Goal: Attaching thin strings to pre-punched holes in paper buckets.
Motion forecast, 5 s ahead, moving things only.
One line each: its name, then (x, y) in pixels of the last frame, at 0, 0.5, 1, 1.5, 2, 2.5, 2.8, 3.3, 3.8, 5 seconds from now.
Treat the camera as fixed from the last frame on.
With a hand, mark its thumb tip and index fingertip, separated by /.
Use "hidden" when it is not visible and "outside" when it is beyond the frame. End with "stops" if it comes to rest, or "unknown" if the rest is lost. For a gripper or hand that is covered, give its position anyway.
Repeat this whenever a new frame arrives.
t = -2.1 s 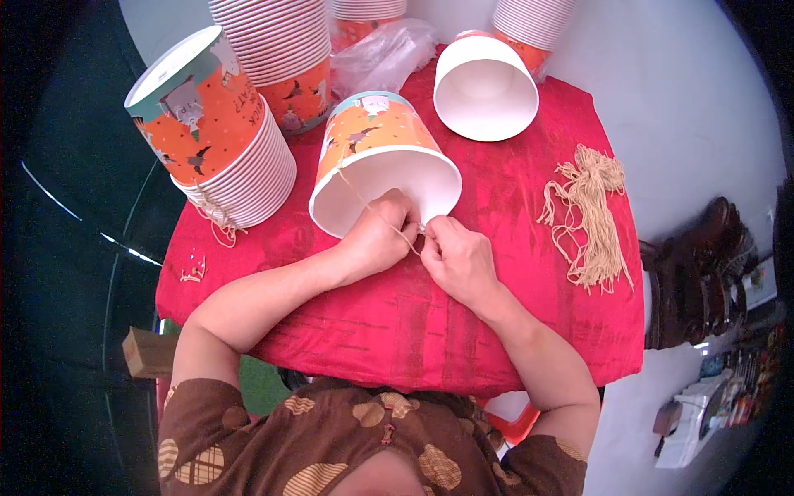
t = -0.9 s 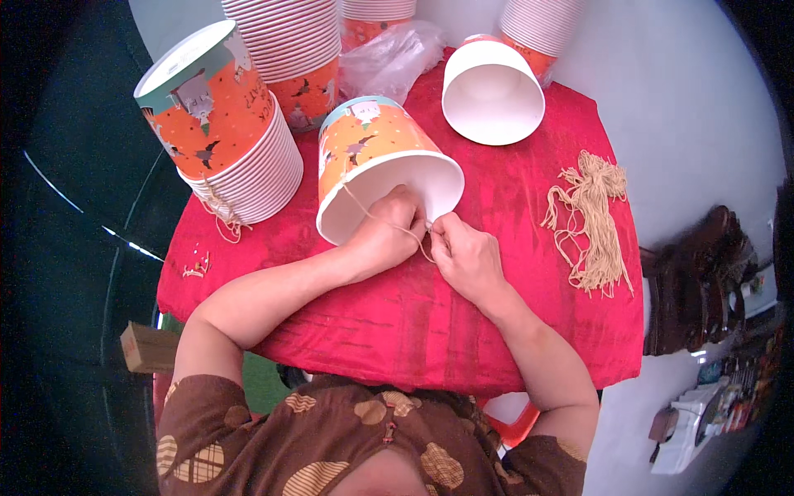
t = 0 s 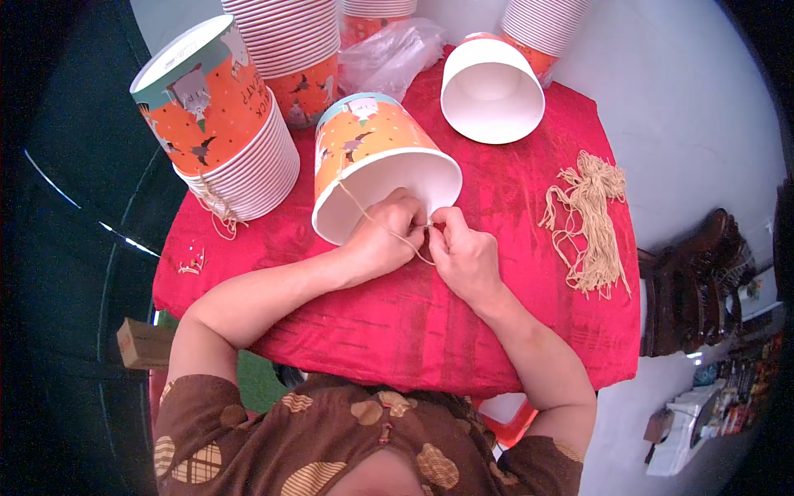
right hand: (432, 228)/(440, 223) (433, 225)/(437, 223) (436, 225)/(438, 222) (434, 226)/(436, 225) (432, 233)/(433, 227) (430, 232)/(433, 226) (432, 234)/(431, 225) (431, 232)/(433, 225) (429, 232)/(430, 225) (447, 243)/(447, 236)

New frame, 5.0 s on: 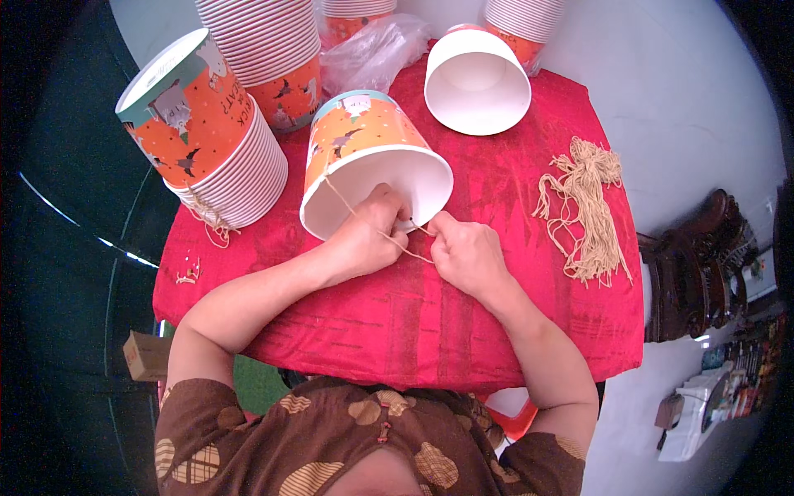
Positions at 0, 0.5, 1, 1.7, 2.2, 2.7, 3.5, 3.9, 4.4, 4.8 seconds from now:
orange Halloween paper bucket: (373, 161) (376, 161) (376, 159) (376, 159) (372, 162) (376, 161) (404, 157) (414, 157) (439, 156) (448, 159)
thin tan string: (383, 234) (384, 235) (387, 238) (388, 238) (389, 242) (398, 255) (412, 224) (421, 214) (449, 219) (465, 230)
left hand: (400, 227)/(398, 219) (405, 234)/(400, 227) (404, 235)/(398, 230) (401, 233)/(399, 230) (397, 233)/(400, 228) (408, 239)/(407, 232) (398, 308)/(405, 281) (370, 377)/(366, 365) (370, 366)/(367, 356) (372, 370)/(368, 360)
right hand: (439, 238)/(439, 231) (430, 234)/(436, 232) (432, 230)/(436, 231) (436, 234)/(436, 230) (438, 229)/(438, 225) (432, 222)/(436, 224) (453, 207)/(450, 225) (458, 210)/(462, 231) (475, 211)/(474, 223) (483, 210)/(480, 227)

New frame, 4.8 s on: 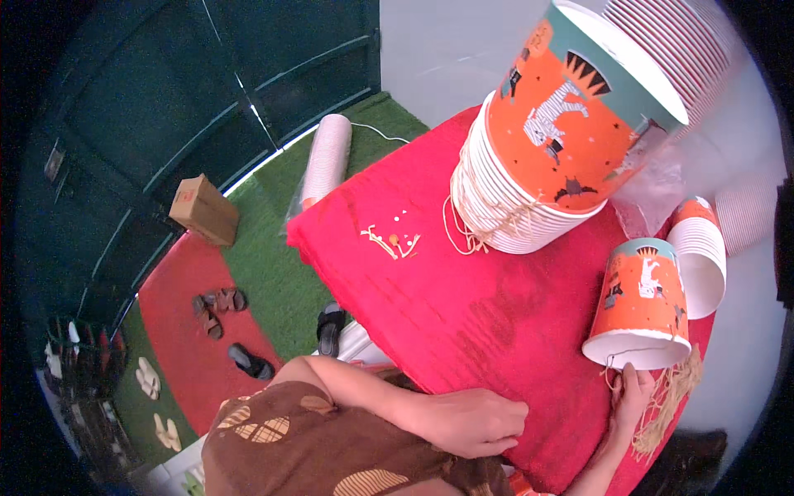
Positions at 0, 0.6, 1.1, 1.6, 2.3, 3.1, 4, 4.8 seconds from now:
orange Halloween paper bucket: (639, 308) (641, 311) (639, 309) (638, 305) (634, 297) (630, 294) (648, 302) (661, 300)
thin tan string: (608, 366) (609, 369) (607, 371) (606, 364) (603, 346) (598, 339) (634, 313) (624, 331)
left hand: (510, 446)/(509, 436) (510, 450)/(506, 439) (502, 448)/(509, 449) outside outside (376, 224)/(377, 222) (564, 385)/(546, 374) (604, 351)/(603, 353)

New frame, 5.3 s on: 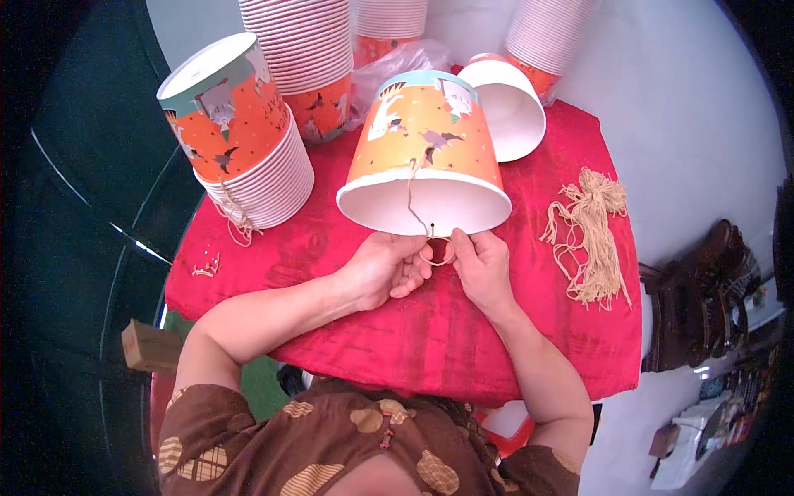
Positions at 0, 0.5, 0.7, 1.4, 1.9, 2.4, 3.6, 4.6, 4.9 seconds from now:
orange Halloween paper bucket: (423, 157) (419, 167) (431, 161) (402, 172) (382, 194) stops
thin tan string: (423, 226) (411, 247) (438, 250) (412, 252) (405, 248) (402, 249) (397, 255) stops
left hand: (420, 237)/(427, 254) (441, 281)/(436, 278) (425, 299)/(439, 289) (401, 245)/(405, 231) (405, 259)/(408, 251) (406, 261)/(409, 253) (416, 272)/(409, 253) (417, 269)/(408, 255) (411, 267)/(408, 255)
right hand: (455, 232)/(448, 245) (457, 229)/(449, 243) (461, 228)/(452, 246) (447, 237)/(442, 248) (438, 245)/(439, 260) (430, 265)/(426, 272) stops

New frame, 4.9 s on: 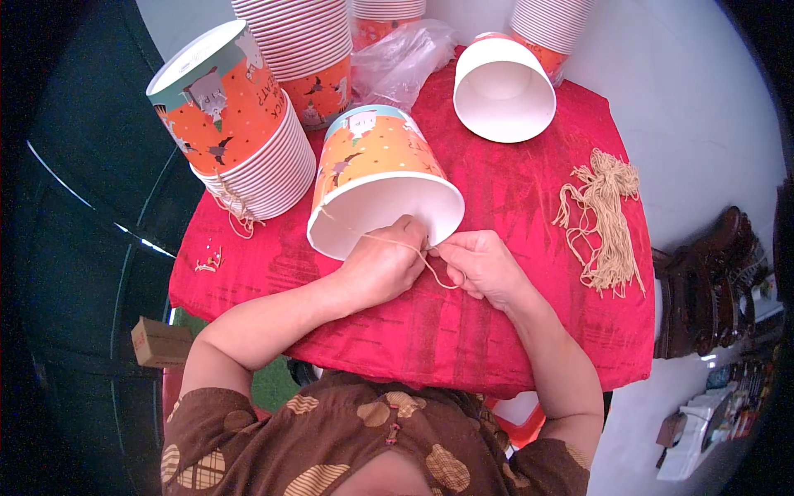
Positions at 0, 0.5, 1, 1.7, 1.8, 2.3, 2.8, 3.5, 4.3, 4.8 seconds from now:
orange Halloween paper bucket: (383, 180) (381, 181) (381, 181) (379, 182) (380, 182) (384, 178) (405, 170) (468, 181) (415, 133) (405, 141)
thin tan string: (402, 244) (400, 254) (396, 259) (397, 267) (395, 266) (394, 264) (412, 272) (480, 267) (464, 233) (381, 186)
left hand: (420, 254)/(416, 242) (419, 250)/(415, 243) (422, 255)/(415, 251) (419, 256)/(410, 259) (419, 256)/(410, 259) (420, 253)/(414, 255) (433, 261)/(439, 238) (411, 238)/(382, 164) (368, 188)/(367, 155) (376, 187)/(389, 189)
right hand: (439, 246)/(431, 257) (435, 254)/(431, 262) (443, 262)/(430, 265) (439, 268)/(428, 274) (439, 269)/(431, 277) (444, 259)/(440, 269) (469, 212)/(469, 235) (544, 175)/(547, 182) (486, 213)/(495, 181) (466, 229)/(465, 221)

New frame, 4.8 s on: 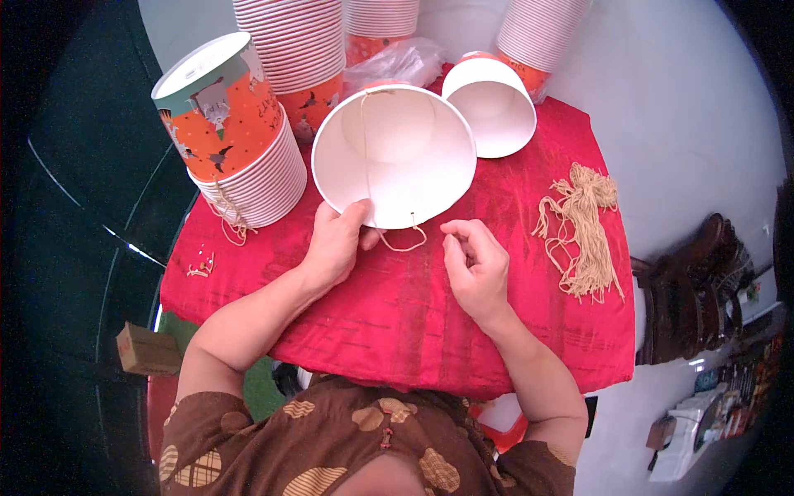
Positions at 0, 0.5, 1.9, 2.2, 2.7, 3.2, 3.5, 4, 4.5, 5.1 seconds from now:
orange Halloween paper bucket: (393, 156) (389, 157) (410, 175) (410, 180) (411, 170) (411, 169) (410, 168) (421, 175) (363, 183) (363, 185)
thin tan string: (370, 198) (363, 202) (397, 242) (388, 253) (392, 220) (392, 222) (392, 220) (399, 220) (373, 239) (371, 243)
left hand: (366, 199)/(378, 201) (375, 208)/(390, 212) (411, 234)/(418, 262) (420, 263)/(414, 282) (402, 237)/(398, 260) (407, 240)/(399, 269) (407, 234)/(399, 261) (401, 235)/(389, 261) (404, 260)/(389, 262) (397, 263)/(384, 271)
right hand: (449, 240)/(449, 232) (446, 239)/(438, 234) (427, 249)/(424, 240) (425, 251)/(423, 243) (425, 257)/(425, 257) (430, 257)/(435, 256) (429, 257)/(432, 255) (425, 258)/(424, 255) (422, 256)/(424, 254) (425, 258)/(434, 262)

